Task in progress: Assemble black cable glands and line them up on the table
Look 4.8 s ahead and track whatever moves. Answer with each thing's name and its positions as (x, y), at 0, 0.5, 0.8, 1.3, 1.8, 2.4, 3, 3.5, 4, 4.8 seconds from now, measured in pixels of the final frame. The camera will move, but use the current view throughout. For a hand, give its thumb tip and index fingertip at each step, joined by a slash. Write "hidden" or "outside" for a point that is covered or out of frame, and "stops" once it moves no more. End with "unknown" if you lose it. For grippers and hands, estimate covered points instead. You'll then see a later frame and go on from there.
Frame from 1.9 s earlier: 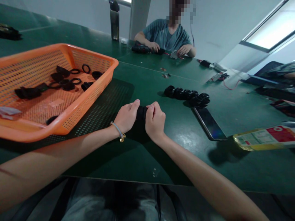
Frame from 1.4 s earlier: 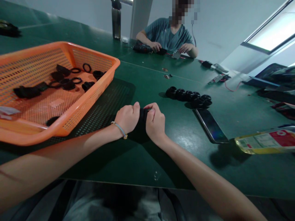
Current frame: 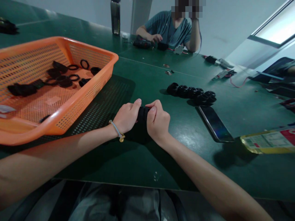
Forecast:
black cable gland: (142, 115) (145, 117) (146, 119) stops
left hand: (140, 99)/(138, 118) (139, 104)/(138, 118) (142, 104)/(140, 122) (142, 106)/(142, 119) (144, 109)/(143, 118) (141, 103)/(141, 120) (144, 108)/(142, 117) (145, 108)/(142, 116) (145, 100)/(143, 122) (145, 106)/(143, 119)
right hand: (153, 107)/(146, 110) (154, 109)/(147, 113) (156, 110)/(149, 116) (155, 111)/(150, 118) (155, 111)/(150, 118) (156, 111)/(148, 114) (155, 112)/(150, 118) (154, 111)/(149, 117) (156, 111)/(149, 113) (155, 110)/(150, 117)

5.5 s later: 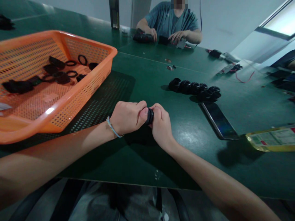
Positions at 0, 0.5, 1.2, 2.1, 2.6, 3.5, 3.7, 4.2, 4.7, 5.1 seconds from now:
left hand: (148, 108)/(142, 114) (142, 98)/(140, 120) (143, 104)/(143, 116) (145, 97)/(143, 122) (141, 101)/(141, 121) (149, 103)/(142, 115) (146, 96)/(142, 119) (139, 98)/(140, 121) (143, 102)/(144, 113) (145, 105)/(143, 113)
right hand: (155, 108)/(150, 115) (154, 109)/(148, 111) (156, 108)/(151, 115) (157, 108)/(150, 111) (155, 110)/(149, 113) (155, 107)/(150, 114) (158, 106)/(151, 110) (153, 111)/(146, 111) (157, 106)/(150, 112) (155, 107)/(150, 113)

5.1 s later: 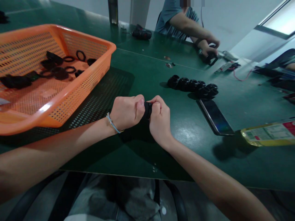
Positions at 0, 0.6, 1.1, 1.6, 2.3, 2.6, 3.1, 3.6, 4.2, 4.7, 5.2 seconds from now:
black cable gland: (147, 110) (144, 109) (148, 108) (148, 110) (144, 99) (156, 95) (193, 91) (191, 88) (194, 92) stops
left hand: (144, 100)/(142, 109) (140, 94)/(140, 113) (144, 95)/(141, 107) (145, 101)/(141, 110) (138, 91)/(139, 97) (141, 94)/(141, 95) (142, 100)/(143, 98) (146, 109)/(148, 100) (136, 66)/(131, 50) (79, 51)/(88, 46) (92, 76)/(102, 75)
right hand: (154, 103)/(149, 109) (153, 103)/(147, 106) (153, 101)/(150, 108) (151, 103)/(150, 111) (140, 105)/(143, 91) (150, 98)/(156, 87) (186, 94)/(192, 87) (186, 89)/(191, 80) (171, 92)/(170, 83) (77, 105)/(52, 97) (77, 91)/(78, 98)

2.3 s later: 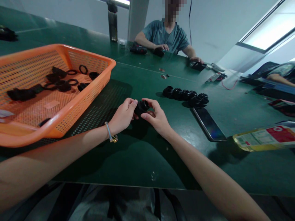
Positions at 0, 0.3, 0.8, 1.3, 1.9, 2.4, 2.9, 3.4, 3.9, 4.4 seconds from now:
black cable gland: (142, 109) (153, 104) (187, 100) (185, 98) (188, 101) stops
black gland cap nut: hidden hidden hidden hidden hidden hidden hidden (94, 83) (82, 62) (128, 103)
black threaded gland body: hidden hidden hidden hidden hidden hidden (107, 83) (106, 90) (96, 45) (120, 63)
left hand: (136, 101)/(137, 107) (139, 104)/(139, 105) (140, 109)/(141, 108) (144, 118)/(146, 110) (134, 85)/(130, 71) (83, 67)/(91, 63) (94, 88)/(103, 86) (90, 91)/(95, 89) (82, 72)/(86, 66) (125, 110)/(135, 87)
right hand: (138, 114)/(141, 101) (147, 107)/(152, 98) (181, 103)/(186, 97) (180, 99)/(184, 91) (166, 102)/(165, 93) (79, 116)/(56, 109) (81, 103)/(80, 109) (102, 86)/(101, 86) (93, 50)/(92, 40) (119, 69)/(115, 55)

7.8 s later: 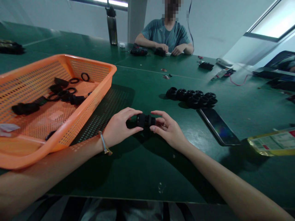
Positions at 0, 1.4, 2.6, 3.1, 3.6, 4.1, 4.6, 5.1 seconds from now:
black gland cap nut: (142, 121) (140, 125) stops
black threaded gland body: (151, 122) (148, 125) (148, 126) stops
left hand: (141, 127)/(143, 115) (143, 132)/(146, 119) (142, 132)/(146, 119) (143, 132)/(146, 119) (143, 132)/(146, 119) (143, 132)/(145, 121) stops
right hand: (150, 128)/(149, 116) (149, 130)/(145, 122) stops

